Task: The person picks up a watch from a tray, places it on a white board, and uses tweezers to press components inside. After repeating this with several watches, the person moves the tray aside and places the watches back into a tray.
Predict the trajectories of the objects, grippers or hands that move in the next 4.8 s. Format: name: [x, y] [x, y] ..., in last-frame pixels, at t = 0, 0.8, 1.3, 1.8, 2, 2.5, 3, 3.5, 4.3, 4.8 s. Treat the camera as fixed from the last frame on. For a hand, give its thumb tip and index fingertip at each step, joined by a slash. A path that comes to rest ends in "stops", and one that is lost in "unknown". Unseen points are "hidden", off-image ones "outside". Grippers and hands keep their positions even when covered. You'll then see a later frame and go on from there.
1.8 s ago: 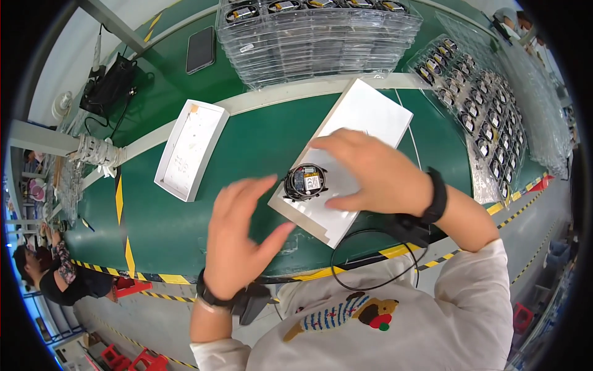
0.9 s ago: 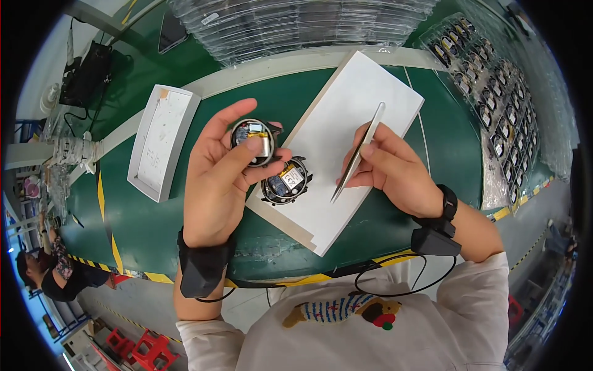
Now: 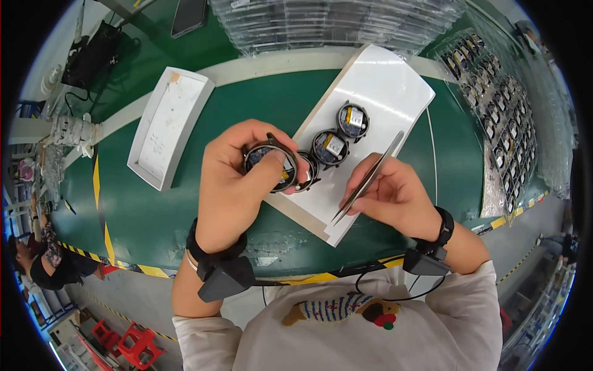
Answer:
open round black watch case: [271, 166] [300, 217] [300, 220] [315, 217] [314, 218] [314, 220] [271, 206] [225, 166] [229, 156] [229, 156]
metal tweezers: [369, 177] [368, 203] [374, 182] [389, 184] [392, 192] [394, 212] [392, 199] [367, 196] [365, 200] [379, 178]
left hand: [283, 154]/[295, 146] [306, 217]/[313, 207] [310, 220]/[319, 205] [318, 216]/[332, 190] [317, 218]/[330, 192] [317, 215]/[322, 197] [285, 201]/[285, 184] [238, 165]/[225, 136] [283, 175]/[274, 146] [297, 187]/[285, 163]
right hand: [359, 200]/[355, 182] [353, 223]/[347, 215] [361, 200]/[361, 188] [370, 195]/[374, 182] [369, 203]/[375, 189] [370, 219]/[377, 209] [369, 212]/[372, 200] [349, 216]/[345, 207] [348, 221]/[345, 215] [359, 195]/[359, 186]

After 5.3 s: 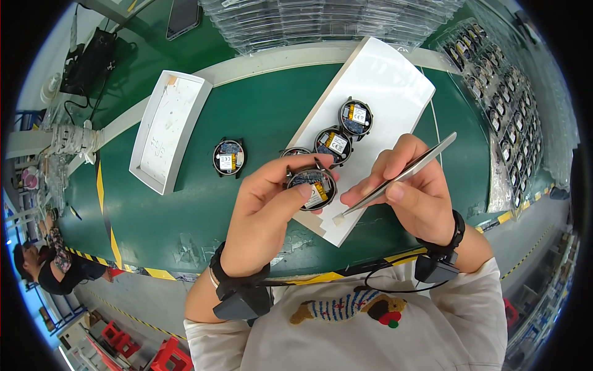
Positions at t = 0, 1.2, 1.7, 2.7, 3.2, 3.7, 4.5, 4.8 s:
open round black watch case: [311, 187] [326, 199] [325, 202] [347, 203] [344, 212] [347, 206] [255, 169] [228, 158]
open round black watch case: [296, 156] [296, 156] [296, 156] [296, 156] [296, 156] [296, 156] [296, 156] [282, 169]
metal tweezers: [400, 173] [417, 184] [419, 209] [378, 188] [377, 209] [382, 202] [397, 177] [385, 181]
left hand: [313, 188]/[320, 160] [327, 196]/[337, 171] [328, 200]/[336, 176] [343, 210]/[340, 187] [346, 225]/[334, 208] [357, 222]/[338, 192] [255, 173]/[256, 129] [284, 172]/[286, 148]
right hand: [392, 188]/[391, 175] [393, 189]/[399, 179] [387, 210]/[392, 201] [356, 211]/[358, 202] [355, 215]/[377, 215] [355, 209]/[371, 216] [383, 189]/[367, 196] [380, 178]/[359, 198]

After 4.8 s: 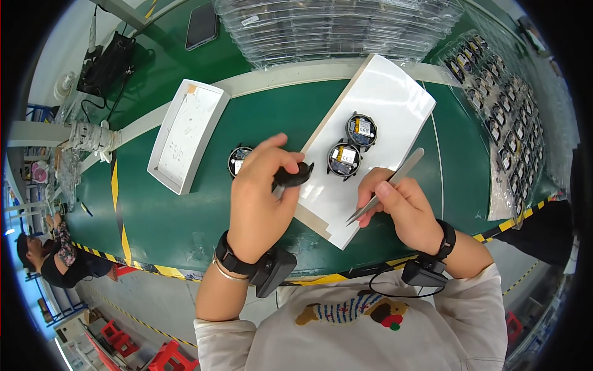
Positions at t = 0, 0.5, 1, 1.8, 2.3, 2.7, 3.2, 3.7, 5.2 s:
open round black watch case: [293, 173] [313, 193] [325, 188] [323, 200] [328, 202] [332, 204] [332, 209] [289, 181] [240, 157]
open round black watch case: [344, 159] [344, 159] [344, 159] [344, 159] [344, 159] [344, 159] [344, 159] [344, 159] [316, 175]
metal tweezers: [386, 186] [370, 207] [370, 204] [399, 181] [403, 178] [411, 187] [411, 200] hidden hidden
left hand: [295, 177]/[297, 155] [323, 195]/[322, 184] [331, 197]/[326, 175] [329, 188]/[335, 180] [332, 193]/[344, 182] [331, 196]/[346, 183] [336, 202]/[348, 187] [302, 183]/[304, 160] [328, 179]/[328, 163]
right hand: [381, 183]/[363, 202] [351, 230]/[345, 219] [354, 226]/[346, 217] [385, 193]/[383, 183] [385, 187]/[384, 178] [384, 193]/[385, 184] [385, 204]/[382, 198] [391, 187]/[384, 168] [351, 205]/[361, 176]

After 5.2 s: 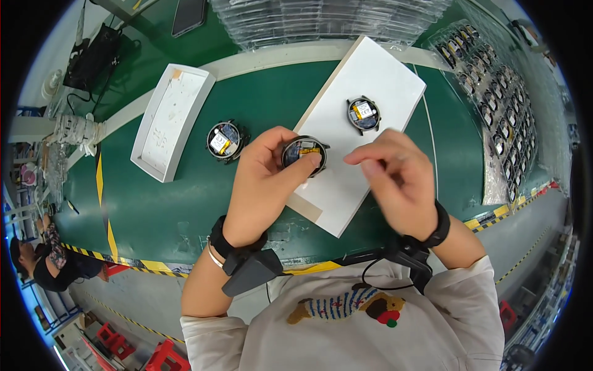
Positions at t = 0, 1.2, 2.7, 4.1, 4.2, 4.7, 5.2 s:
open round black watch case: [305, 156] [305, 167] [309, 191] [277, 168] [215, 143] [225, 137] [220, 141]
open round black watch case: [363, 114] [363, 114] [363, 114] [362, 118] [364, 119] [358, 137] [310, 178]
metal tweezers: hidden [388, 162] [408, 168] [378, 118] [378, 111] [383, 133] [399, 139]
left hand: [317, 162]/[316, 145] [311, 170]/[319, 147] [320, 185]/[333, 179] [289, 172]/[290, 147] [225, 148]/[216, 123] [236, 140]/[228, 121] [317, 182]/[317, 161]
right hand: [342, 187]/[352, 156] [363, 179]/[363, 173] [384, 182]/[388, 174] [375, 140]/[378, 111] [371, 139]/[378, 108] [363, 159]/[374, 122] [385, 152]/[376, 147]

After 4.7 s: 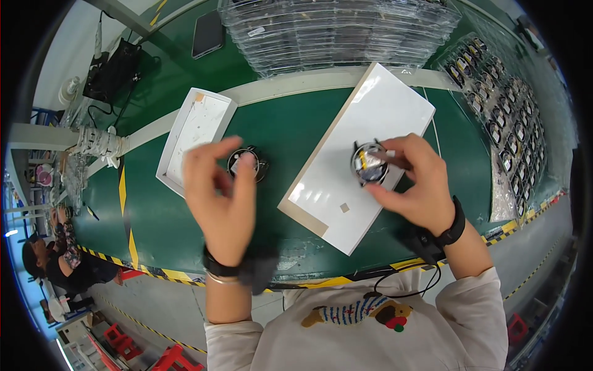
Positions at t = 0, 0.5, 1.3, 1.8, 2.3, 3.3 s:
open round black watch case: [370, 163] [325, 201] [322, 199] [337, 207] [338, 210] [344, 212]
metal tweezers: [393, 160] [407, 167] [385, 180] [406, 176] [415, 186] [367, 171]
left hand: [257, 167]/[249, 149] [331, 206]/[331, 186] [330, 201]/[328, 175] [339, 206]/[346, 184] [343, 208]/[351, 191] [343, 216]/[343, 199]
right hand: [374, 184]/[384, 149] [394, 179]/[386, 174] [370, 200]/[369, 187] [387, 189]/[395, 175] [386, 199]/[395, 184] [379, 206]/[364, 193]

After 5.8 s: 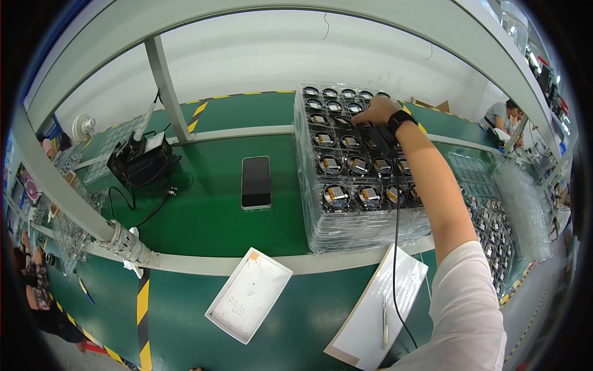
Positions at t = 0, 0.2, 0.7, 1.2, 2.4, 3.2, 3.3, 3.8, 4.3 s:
clear plastic tray of watches: [489, 237] [489, 237] [489, 237] [489, 237] [489, 237] [463, 244] [466, 248] [459, 253] [454, 248]
left hand: outside outside outside outside/[197, 368] [373, 207]/[365, 216] [374, 239]/[366, 250] [377, 239]/[369, 252] [370, 233]/[363, 245] [374, 244]/[368, 256]
right hand: [353, 119]/[375, 114] [366, 115]/[386, 110] [389, 116]/[408, 115] [336, 141]/[337, 123] [475, 192]/[473, 192] [497, 268]/[498, 265] [499, 273]/[499, 270] [501, 258]/[504, 255] [486, 231]/[489, 224]

